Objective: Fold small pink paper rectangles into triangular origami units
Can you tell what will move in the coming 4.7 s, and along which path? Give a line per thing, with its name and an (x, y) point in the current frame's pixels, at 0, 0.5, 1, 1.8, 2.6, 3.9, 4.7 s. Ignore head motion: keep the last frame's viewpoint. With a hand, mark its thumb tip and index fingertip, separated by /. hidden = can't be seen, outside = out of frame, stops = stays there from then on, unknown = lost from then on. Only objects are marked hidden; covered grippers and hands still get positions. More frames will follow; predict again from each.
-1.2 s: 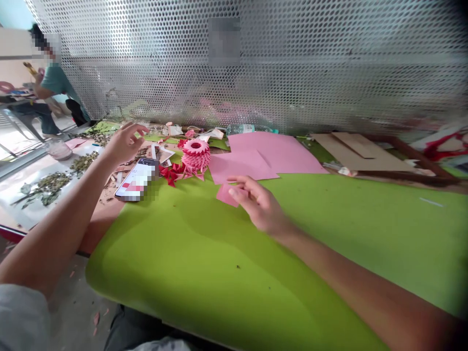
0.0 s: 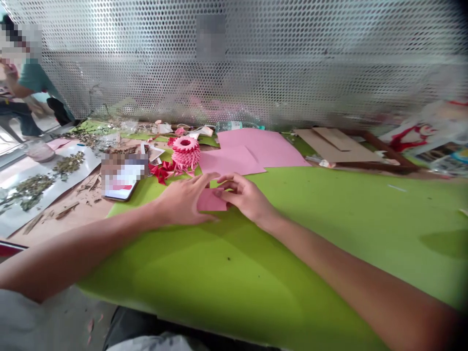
small pink paper piece: (212, 200) (205, 188) (210, 184) (213, 185) stops
left hand: (219, 217)/(216, 176) (214, 195)/(214, 181) (211, 188)/(212, 178) (209, 184)/(213, 185) (210, 189)/(214, 188) (204, 195)/(211, 184) (214, 192)/(209, 199)
right hand: (213, 192)/(216, 184) (216, 190)/(216, 183) (221, 184)/(220, 181) (219, 185)/(215, 183) (209, 194)/(212, 199) (210, 194)/(216, 205) (212, 192)/(214, 197)

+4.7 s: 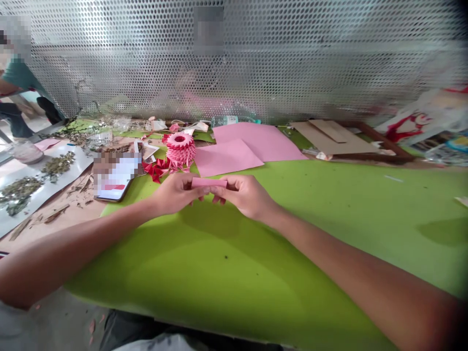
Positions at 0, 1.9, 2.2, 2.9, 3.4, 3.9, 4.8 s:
small pink paper piece: (209, 183) (209, 189) (209, 190) (199, 187) (212, 185) (211, 187) (210, 191)
smaller pink paper sheet: (227, 157) (231, 143) (221, 149) (215, 158) stops
left hand: (210, 189)/(205, 196) (208, 193)/(201, 199) (207, 194)/(201, 199) (209, 181)/(203, 196) (208, 188)/(206, 182) (204, 185)/(206, 191) (205, 185)/(214, 181)
right hand: (208, 189)/(210, 194) (242, 139)/(242, 143) (227, 143)/(228, 148) (215, 186)/(208, 179) (214, 189)/(212, 190) (221, 187)/(218, 190) (214, 203)/(211, 203)

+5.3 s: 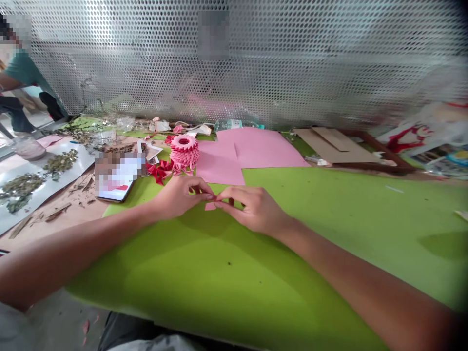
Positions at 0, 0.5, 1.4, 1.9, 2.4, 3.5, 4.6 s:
small pink paper piece: (212, 203) (213, 202) (217, 197) (217, 196) (217, 196) (211, 189) (218, 190)
left hand: (210, 195)/(211, 197) (209, 196)/(210, 198) (214, 195)/(217, 195) (213, 196)/(216, 194) (212, 192)/(216, 194) (203, 185)/(206, 189) (214, 188)/(214, 189)
right hand: (216, 204)/(214, 204) (214, 206)/(217, 204) (221, 198)/(222, 197) (220, 198)/(220, 198) (220, 198)/(220, 196) (219, 194)/(212, 191) (223, 192)/(220, 194)

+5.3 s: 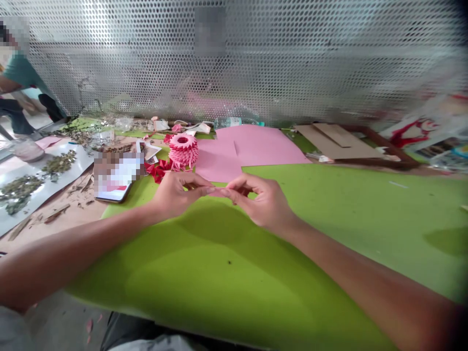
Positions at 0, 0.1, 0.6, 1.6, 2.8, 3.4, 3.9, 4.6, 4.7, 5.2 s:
left hand: (215, 189)/(214, 190) (214, 189)/(214, 190) (212, 186)/(211, 188) (209, 184)/(213, 186) (202, 205)/(212, 199) (206, 207)/(216, 205) (207, 211)/(218, 202) (212, 215)/(219, 202) (211, 214)/(220, 201) (210, 206)/(213, 198)
right hand: (222, 192)/(225, 194) (220, 193)/(223, 195) (222, 193)/(223, 197) (223, 197)/(218, 193) (223, 201)/(218, 202) (218, 195)/(221, 196) (217, 194)/(223, 196) (224, 191)/(214, 181) (228, 188)/(215, 181) (217, 201)/(216, 198)

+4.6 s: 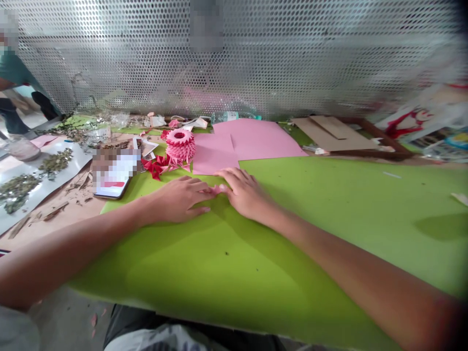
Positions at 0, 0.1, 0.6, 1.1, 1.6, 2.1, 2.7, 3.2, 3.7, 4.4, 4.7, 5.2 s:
small pink paper piece: (215, 190) (217, 190) (208, 193) (206, 180) (220, 195) (215, 178) (216, 192) (215, 198) (209, 198) (212, 181) (211, 185) (209, 189)
left hand: (210, 209)/(217, 196) (209, 209)/(218, 196) (208, 200)/(211, 193) (210, 186)/(211, 175) (215, 198)/(215, 196) (217, 181)/(206, 198) (214, 189)/(215, 201) (214, 192)/(215, 206) (212, 190)/(205, 202) (213, 184)/(213, 173) (212, 185)/(210, 183) (205, 185)/(204, 186)
right hand: (222, 186)/(212, 176) (226, 183)/(213, 176) (215, 195)/(214, 193) (211, 187)/(211, 189) (215, 193)/(218, 202) (213, 186)/(216, 195) (214, 184)/(219, 199) (210, 190)/(213, 196) (213, 194)/(220, 203) (220, 194)/(216, 193) (218, 200)/(212, 200) (217, 202)/(212, 202)

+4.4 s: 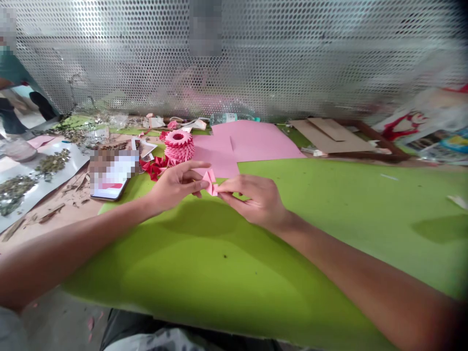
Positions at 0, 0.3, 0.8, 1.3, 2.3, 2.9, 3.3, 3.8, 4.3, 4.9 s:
small pink paper piece: (210, 182) (210, 186) (208, 191) (208, 195) (207, 190) (208, 194) (208, 193) (207, 189) (207, 184) (207, 193)
left hand: (211, 185)/(211, 174) (210, 186)/(208, 185) (203, 187)/(202, 188) (208, 193)/(207, 192) (209, 192)/(212, 178) (210, 199)/(216, 184) (210, 197)/(216, 181) (209, 192)/(215, 172) (208, 189)/(198, 204) (206, 200)/(205, 209)
right hand: (218, 195)/(214, 195) (216, 201)/(210, 202) (215, 204)/(210, 204) (214, 207)/(208, 206) (209, 201)/(208, 200) (210, 207)/(209, 205) (210, 202)/(209, 201) (210, 196)/(220, 185) (209, 192)/(213, 195) (212, 189)/(207, 190)

